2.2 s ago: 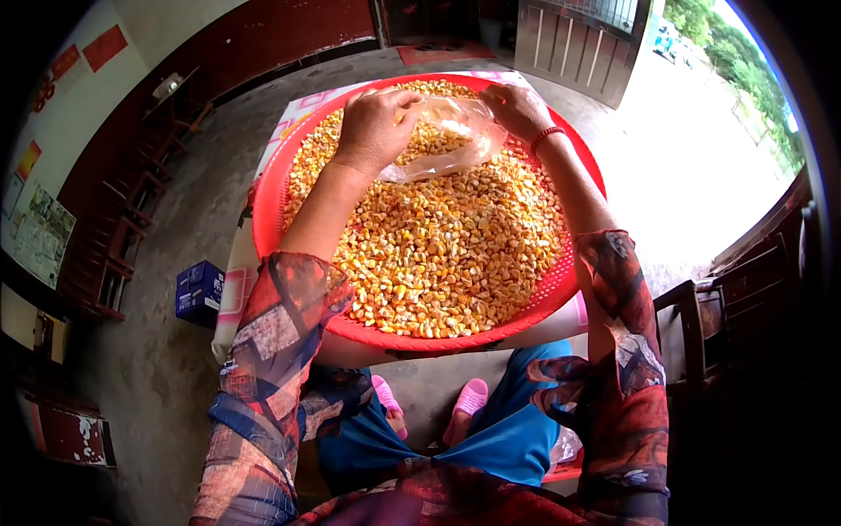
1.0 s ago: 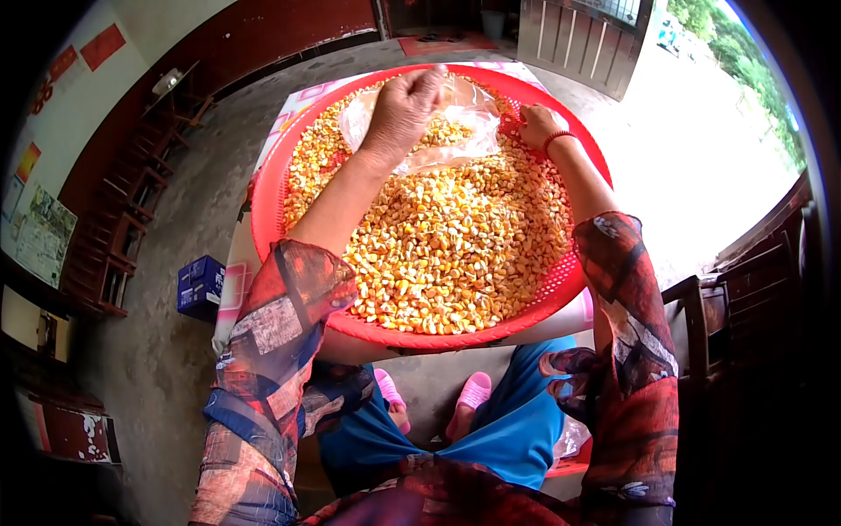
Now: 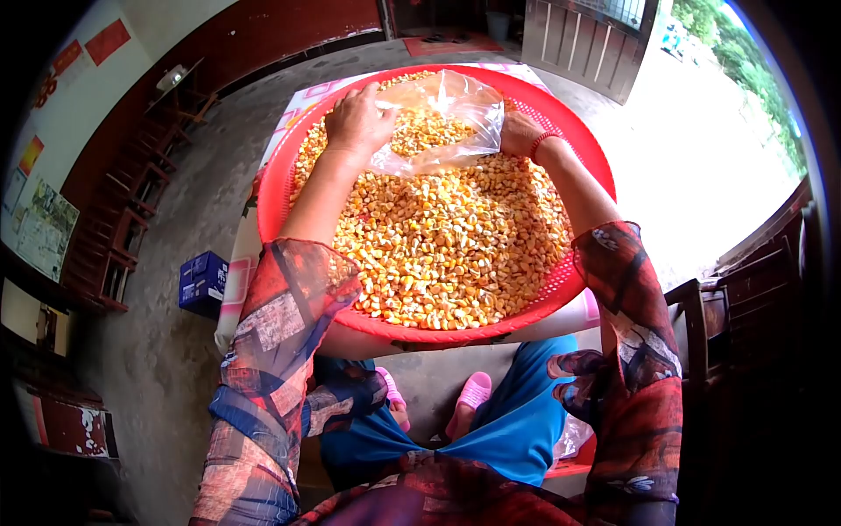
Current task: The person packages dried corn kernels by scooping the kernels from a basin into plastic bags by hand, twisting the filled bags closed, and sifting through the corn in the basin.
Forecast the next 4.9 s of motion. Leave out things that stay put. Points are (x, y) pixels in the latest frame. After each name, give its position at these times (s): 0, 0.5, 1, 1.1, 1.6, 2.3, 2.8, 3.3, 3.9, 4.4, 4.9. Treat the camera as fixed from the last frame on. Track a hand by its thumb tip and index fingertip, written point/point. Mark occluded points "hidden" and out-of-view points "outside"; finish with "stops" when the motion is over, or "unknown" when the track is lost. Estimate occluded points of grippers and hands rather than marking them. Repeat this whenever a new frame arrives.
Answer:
left hand: (390, 107)/(377, 85) (382, 100)/(372, 105) (382, 92)/(374, 98) (382, 93)/(374, 101) (388, 106)/(377, 107) (378, 111)/(376, 112) (385, 110)/(378, 108) (393, 116)/(385, 120) (389, 114)/(383, 117) (391, 117)/(384, 121) (391, 118)/(383, 124)
right hand: (477, 137)/(480, 129) (492, 140)/(497, 150) (485, 35)/(480, 51) (431, 49)/(424, 64) (485, 124)/(473, 117) (365, 238)/(374, 220) (354, 217)/(362, 212) (431, 119)/(436, 120) (372, 242)/(379, 224) (368, 228)/(376, 222) (413, 125)/(418, 123)

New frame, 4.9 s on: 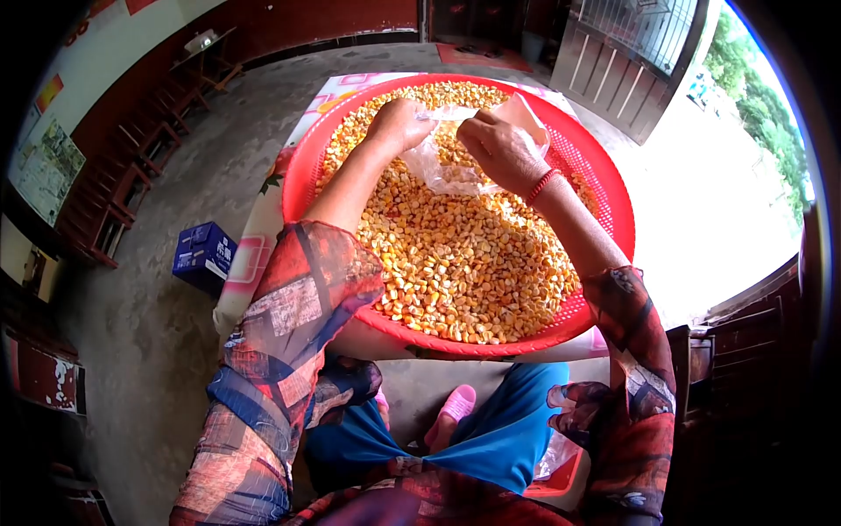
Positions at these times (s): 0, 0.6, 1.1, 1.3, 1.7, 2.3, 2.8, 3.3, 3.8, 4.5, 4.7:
clear plastic bag: (457, 147) (474, 145) (457, 155) (465, 150) (470, 151) (471, 145) (473, 140) (472, 141) (462, 140) (473, 146) (475, 137)
right hand: (463, 136)/(466, 134) (402, 254)/(416, 241) (453, 136)/(459, 136) (491, 132)/(486, 125) (530, 145)/(509, 132) (511, 121)/(518, 122) (412, 227)/(401, 210) (405, 214)/(412, 210) (441, 154)/(440, 151) (409, 251)/(416, 238) (415, 176)/(425, 177)

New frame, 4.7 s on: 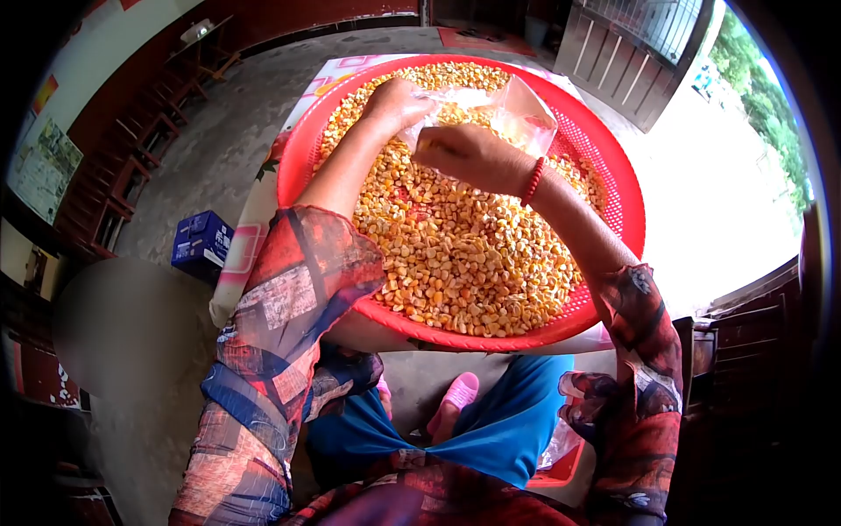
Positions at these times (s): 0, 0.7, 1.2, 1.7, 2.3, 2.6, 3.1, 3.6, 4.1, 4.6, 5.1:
clear plastic bag: (480, 118) (473, 119) (472, 105) (471, 96) (480, 115) (468, 121) (482, 133) (475, 135) (502, 141) (486, 145) (479, 140)
left hand: (433, 105)/(425, 107) (422, 60)/(419, 57) (390, 46)/(372, 27) (377, 32)/(335, 11) (454, 85)/(444, 64) (418, 80)/(426, 77) (442, 94)/(434, 89) (440, 64)/(453, 76) (477, 68)/(486, 81) (438, 99)/(448, 101) (429, 95)/(432, 99)
right hand: (416, 158)/(427, 159) (531, 104)/(525, 96) (552, 69)/(536, 59) (594, 49)/(586, 32) (582, 73)/(570, 62) (548, 156)/(550, 146) (599, 109)/(583, 112) (482, 161)/(463, 130) (449, 246)/(421, 228) (447, 242)/(454, 236) (443, 109)/(450, 119)

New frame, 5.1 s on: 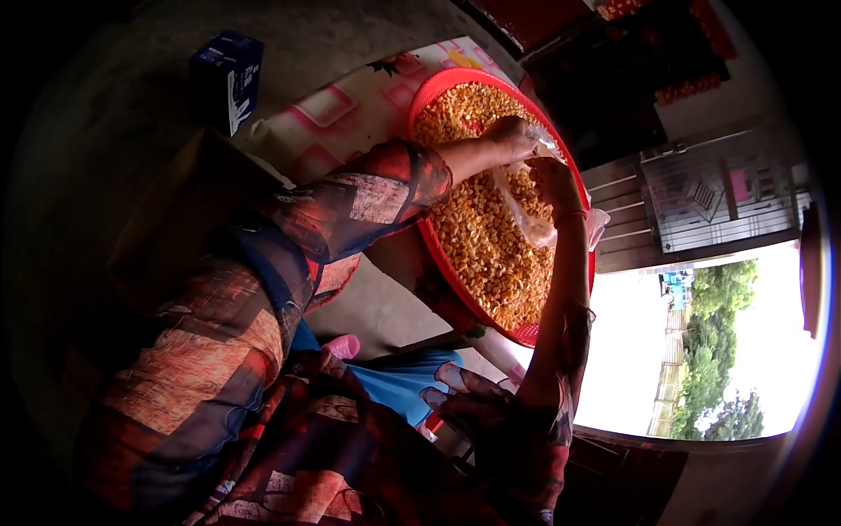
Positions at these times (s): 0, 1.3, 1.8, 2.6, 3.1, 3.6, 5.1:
clear plastic bag: (536, 197) (549, 195) (533, 195) (547, 182) (546, 184) (532, 191) (557, 181)
left hand: (538, 143)/(533, 145) (540, 156)/(547, 144) (545, 151)/(539, 141) (533, 138)/(526, 135) (535, 144)/(528, 137) (534, 141)/(528, 136) (573, 106)/(574, 101)
right hand: (535, 159)/(529, 167) (470, 201)/(464, 190) (539, 163)/(538, 162) (465, 196)/(470, 196) (451, 206)/(447, 200) (536, 166)/(530, 171) (636, 201)/(643, 188)

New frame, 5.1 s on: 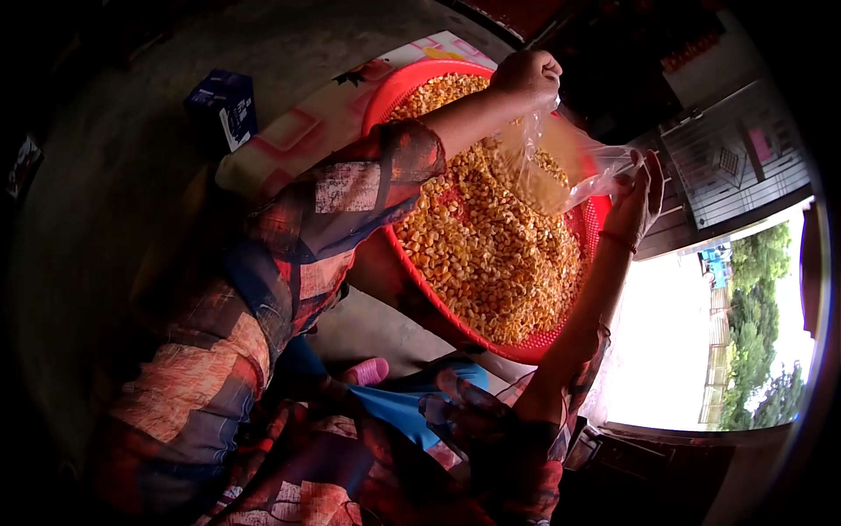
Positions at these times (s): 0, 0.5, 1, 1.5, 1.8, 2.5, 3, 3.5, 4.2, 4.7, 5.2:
clear plastic bag: (552, 163) (540, 170) (564, 159) (538, 158) (546, 164) (546, 155) (559, 173) (557, 158) (530, 162) (525, 157) (541, 165)
left hand: (551, 78)/(552, 72) (617, 145)/(632, 131) (548, 196)/(583, 152) (545, 108)/(536, 118) (587, 153)/(574, 147) (560, 134)/(562, 127) (576, 185)/(582, 179) (546, 192)/(570, 146) (543, 161)/(558, 150) (551, 129)/(545, 126) (570, 128)/(575, 141)
right hand: (643, 169)/(650, 153) (562, 145)/(564, 146) (615, 142)/(615, 138) (553, 195)/(577, 163) (565, 171)/(563, 170) (535, 184)/(574, 148) (512, 173)/(526, 145) (567, 149)/(567, 144) (530, 166)/(551, 128) (567, 172)/(556, 174) (575, 193)/(576, 180)

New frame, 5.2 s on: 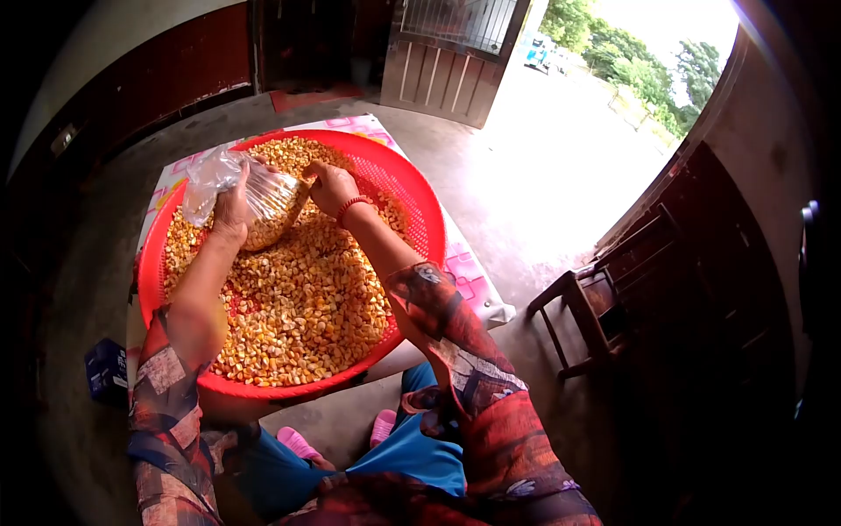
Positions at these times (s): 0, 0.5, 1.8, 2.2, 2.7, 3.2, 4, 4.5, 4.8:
clear plastic bag: (265, 203) (259, 208) (256, 198) (266, 318) (265, 334) (272, 323) (279, 310) (266, 237) (259, 251)
left hand: (247, 160)/(263, 159) (243, 166)/(253, 167) (249, 275)/(216, 205) (251, 339)/(237, 288) (242, 335)/(238, 299) (239, 328)/(230, 307) (240, 347)/(238, 330) (199, 233)/(197, 231) (234, 261)/(224, 216)
right hand: (314, 181)/(306, 172) (297, 180)/(299, 152) (258, 184)/(256, 167) (280, 323)/(262, 302) (289, 345)/(255, 322) (305, 326)/(283, 298) (326, 291)/(312, 271) (302, 179)/(296, 165) (269, 194)/(260, 192)

